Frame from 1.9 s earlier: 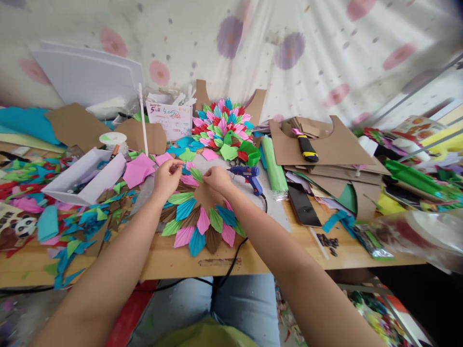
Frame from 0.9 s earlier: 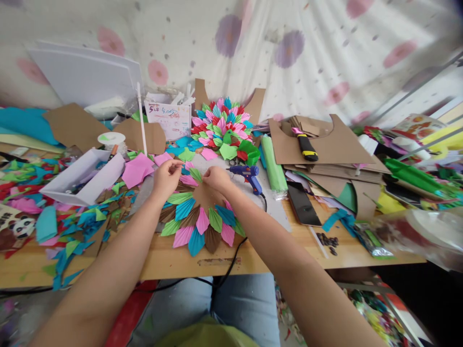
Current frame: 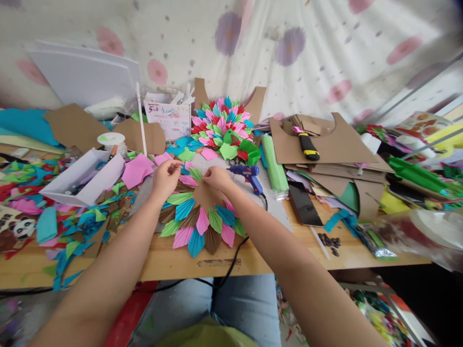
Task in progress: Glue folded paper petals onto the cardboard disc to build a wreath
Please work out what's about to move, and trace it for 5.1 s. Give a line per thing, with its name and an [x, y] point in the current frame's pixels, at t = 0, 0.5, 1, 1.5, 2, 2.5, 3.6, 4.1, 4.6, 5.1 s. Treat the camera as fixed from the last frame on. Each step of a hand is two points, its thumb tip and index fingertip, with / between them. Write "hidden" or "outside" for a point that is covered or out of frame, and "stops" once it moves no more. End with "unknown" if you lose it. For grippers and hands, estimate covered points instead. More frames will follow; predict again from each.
cardboard wreath with colorful paper petals: [203, 208] [203, 208] [204, 207] [203, 205] [202, 205] [203, 207] [195, 187] [185, 193] [176, 198] [190, 198]
blue hot glue gun: [250, 175] [250, 175] [250, 175] [250, 175] [250, 175] [250, 175] [250, 175] [250, 175] [250, 172] [272, 172]
left hand: [179, 168]/[182, 164] [189, 176]/[199, 164] [194, 172]/[201, 164] [181, 165]/[180, 160] [179, 173]/[170, 171] [178, 175]/[173, 169] [174, 169]/[168, 160] unknown
right hand: [204, 179]/[205, 179] [204, 179]/[205, 179] [212, 182]/[211, 184] [224, 184]/[220, 186] [226, 188]/[222, 187] [222, 189]/[221, 188] [214, 199]/[216, 188] [231, 205]/[232, 208] [244, 185]/[247, 179] [264, 179]/[266, 179]

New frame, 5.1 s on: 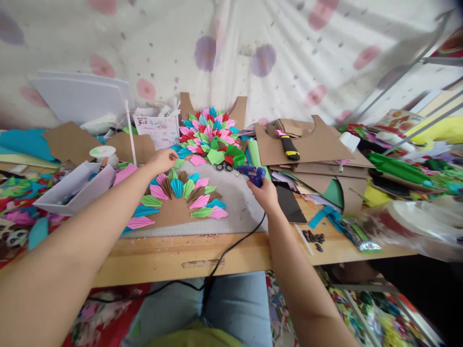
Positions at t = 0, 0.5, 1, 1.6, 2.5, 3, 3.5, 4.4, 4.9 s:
cardboard wreath with colorful paper petals: [174, 201] [174, 201] [174, 201] [177, 202] [184, 195] [185, 193] [183, 187] stops
light green paper petal: [216, 156] [216, 156] [216, 156] [216, 156] [216, 156] [216, 156] [214, 155] [180, 189] [183, 192]
left hand: [175, 163]/[178, 160] [155, 176]/[159, 167] [147, 190]/[153, 182] [144, 187]/[145, 182] [156, 177]/[158, 172] [185, 215]/[187, 190] [181, 202]/[184, 191] [178, 199]/[179, 198] [177, 197]/[178, 196]
right hand: [247, 181]/[250, 181] [245, 183]/[250, 181] [250, 176]/[258, 169] [213, 190]/[217, 183] [223, 181]/[218, 175] [208, 168]/[209, 166] [220, 159]/[215, 153] [184, 196]/[183, 196] [188, 198]/[189, 196]

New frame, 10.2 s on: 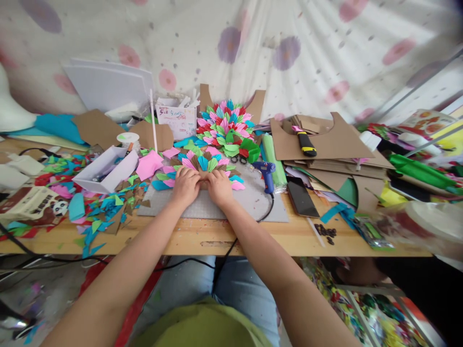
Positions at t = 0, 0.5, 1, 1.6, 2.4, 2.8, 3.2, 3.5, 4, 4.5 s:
light green paper petal: hidden hidden hidden [195, 179] [201, 172] stops
left hand: [200, 181]/[203, 181] [203, 180]/[204, 181] [206, 179]/[206, 182] [205, 180]/[200, 182] [197, 172]/[194, 168] [195, 175]/[193, 170] [197, 177]/[193, 168] [198, 178]/[195, 169] [197, 178]/[192, 168] [189, 174]/[184, 165]

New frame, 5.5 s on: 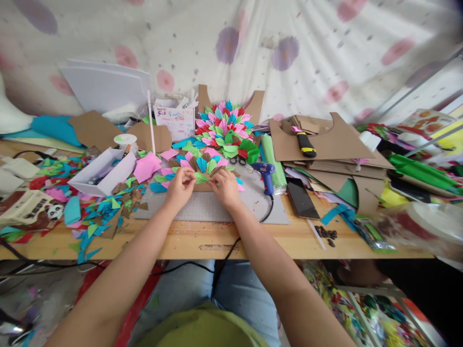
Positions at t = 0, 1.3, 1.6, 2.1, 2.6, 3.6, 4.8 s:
left hand: [195, 180]/[192, 173] [198, 178]/[188, 171] [197, 179]/[198, 171] [197, 179]/[196, 175] [195, 179]/[194, 178] stops

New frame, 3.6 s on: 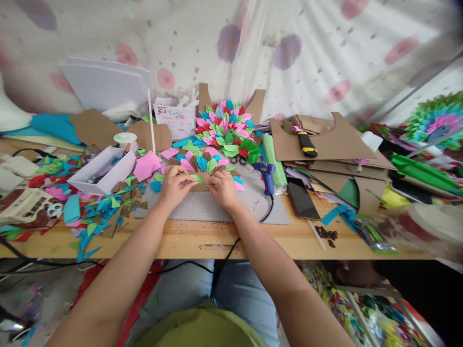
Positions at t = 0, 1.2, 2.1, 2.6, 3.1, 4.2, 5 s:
left hand: [196, 181]/[195, 181] [196, 182]/[194, 179] [196, 182]/[196, 180] [197, 182]/[195, 180] [196, 182]/[194, 182] [191, 178]/[191, 174] [202, 185]/[207, 186]

